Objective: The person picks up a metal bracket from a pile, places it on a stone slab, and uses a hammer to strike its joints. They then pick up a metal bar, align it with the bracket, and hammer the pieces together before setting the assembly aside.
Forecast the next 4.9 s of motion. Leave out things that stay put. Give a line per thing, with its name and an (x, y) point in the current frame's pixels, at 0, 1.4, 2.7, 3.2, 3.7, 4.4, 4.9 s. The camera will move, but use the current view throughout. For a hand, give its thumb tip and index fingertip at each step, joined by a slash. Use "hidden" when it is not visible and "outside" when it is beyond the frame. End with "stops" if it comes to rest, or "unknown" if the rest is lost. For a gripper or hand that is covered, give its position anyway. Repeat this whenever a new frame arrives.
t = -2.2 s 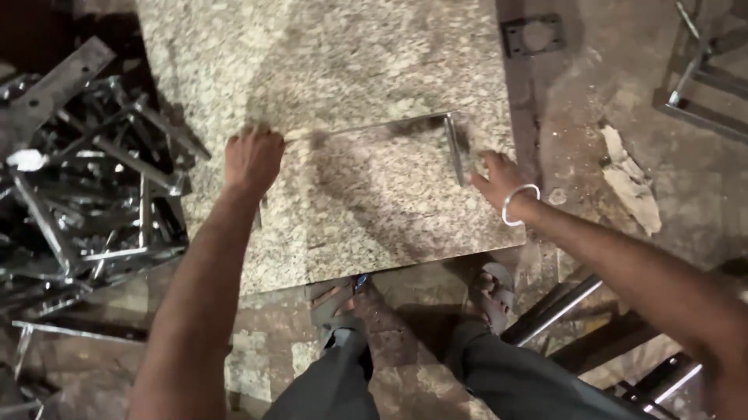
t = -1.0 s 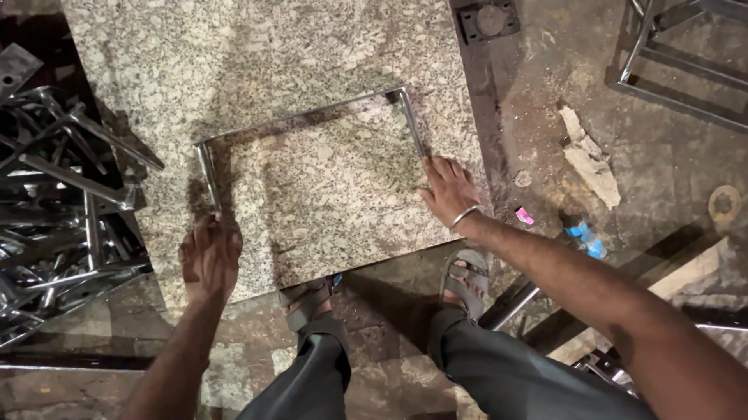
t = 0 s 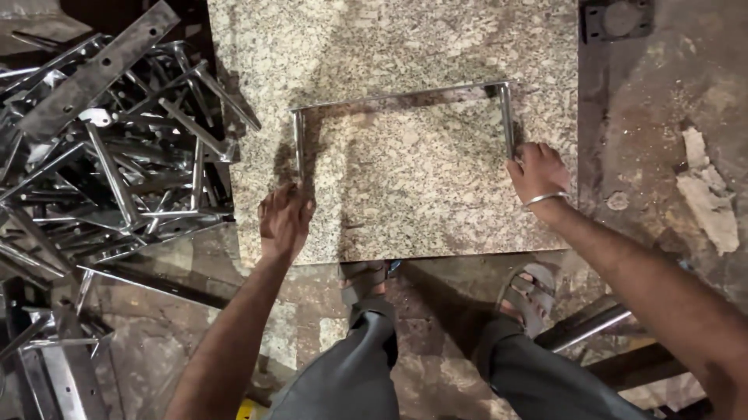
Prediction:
U-shaped steel bracket with two rods: (401, 99) (404, 203) (400, 203) (417, 152) (518, 192) outside outside
left hand: (310, 205)/(302, 185) (307, 153)/(294, 149) (306, 153)/(300, 150) (300, 153)/(291, 151) (307, 202)/(300, 183) (311, 187)/(302, 172) (323, 200)/(316, 181)
right hand: (507, 164)/(519, 152) (523, 131)/(513, 108) (515, 131)/(512, 110) (535, 130)/(547, 123) (739, 185)/(719, 184) outside outside

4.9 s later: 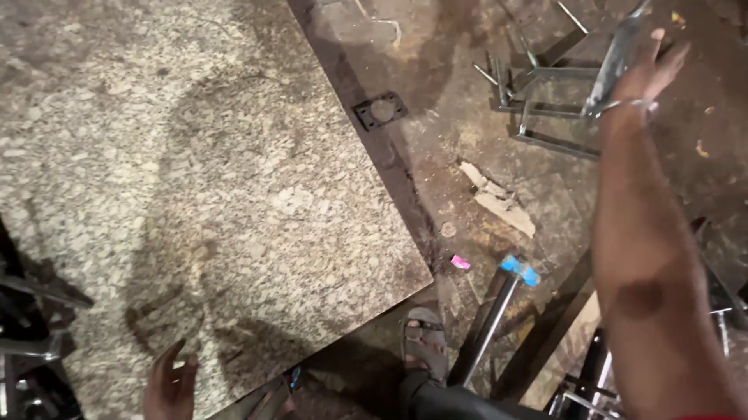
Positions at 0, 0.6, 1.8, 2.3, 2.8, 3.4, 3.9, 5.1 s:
U-shaped steel bracket with two rods: (612, 64) (575, 125) stops
U-shaped steel bracket with two rods: hidden hidden outside outside outside (130, 254) (202, 236) (197, 233)
left hand: (193, 358)/(179, 342) outside/(173, 413) outside outside outside outside/(21, 272) (123, 274)/(123, 293) (79, 285)/(117, 293)
right hand: (663, 38)/(689, 40) (403, 294)/(381, 267) (387, 267)/(378, 257) (364, 315)/(346, 292) (299, 364)/(263, 330) (322, 274)/(308, 250) (320, 199)/(340, 205) (322, 172)/(334, 184)

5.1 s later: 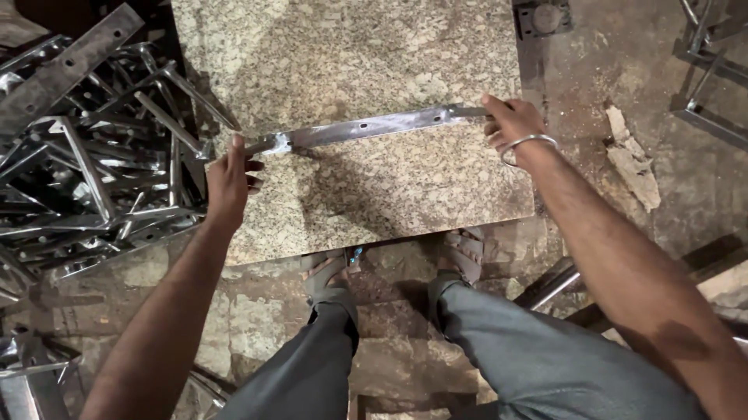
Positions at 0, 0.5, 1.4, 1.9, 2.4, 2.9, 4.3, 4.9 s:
U-shaped steel bracket with two rods: (360, 127) (340, 116) (390, 90) (381, 100) (363, 86) (360, 78) (369, 94) (383, 206)
left hand: (235, 140)/(256, 159) (214, 112)/(220, 110) (297, 147)/(276, 133) (294, 177)/(286, 182) (299, 196)/(282, 182) (304, 197)/(284, 170) (296, 170)/(278, 168) (273, 153)/(266, 163)
right hand: (484, 102)/(487, 118) (457, 188)/(463, 188) (485, 121)/(486, 111) (484, 149)/(486, 134) (473, 159)/(477, 124) (466, 168)/(476, 136) (468, 134)/(479, 122) (480, 118)/(484, 115)

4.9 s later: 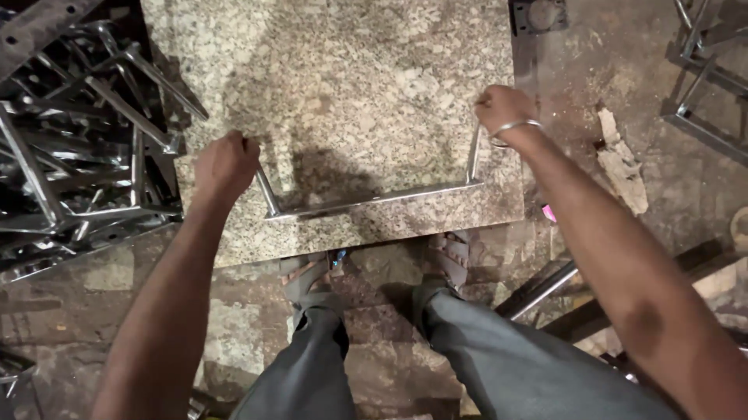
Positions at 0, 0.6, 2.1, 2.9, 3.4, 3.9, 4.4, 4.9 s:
U-shaped steel bracket with two rods: (374, 201) (372, 198) (402, 214) outside hidden hidden hidden hidden
U-shaped steel bracket with two rods: hidden hidden hidden hidden outside outside (101, 400) outside
left hand: (254, 141)/(245, 151) (255, 159)/(248, 135) (289, 187)/(290, 194) (256, 202)/(252, 188) (3, 347)/outside outside (181, 292)/(189, 290) outside
right hand: (479, 110)/(482, 107) (481, 137)/(466, 106) (408, 214)/(396, 203) (557, 131)/(582, 89) unknown

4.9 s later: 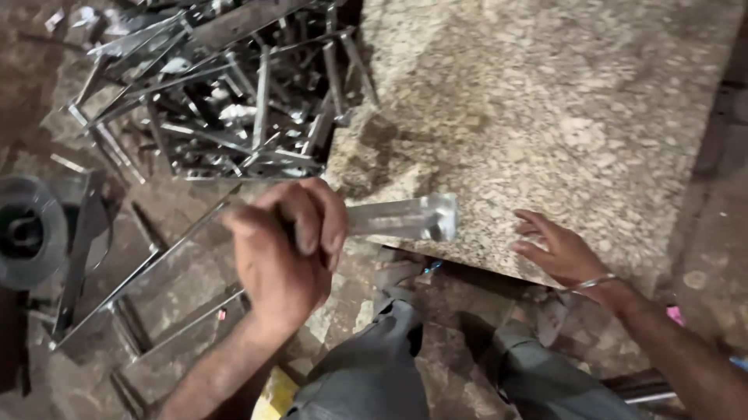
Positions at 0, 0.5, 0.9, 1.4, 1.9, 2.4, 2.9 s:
U-shaped steel bracket with two rods: (380, 218) (580, 255) (561, 119) (519, 155) (524, 160) (523, 159) (518, 118)
left hand: (221, 219)/(305, 247) (413, 156)/(468, 225) (412, 113)/(415, 148) (389, 169)/(399, 183) (396, 163)/(405, 178) (396, 157)/(405, 170) (405, 110)/(409, 131)
right hand: (517, 243)/(519, 210) (494, 219)/(504, 192) (549, 165)/(557, 161) (614, 151)/(627, 144) (656, 226)/(647, 225) (656, 223)/(652, 217) (612, 232)/(618, 225)

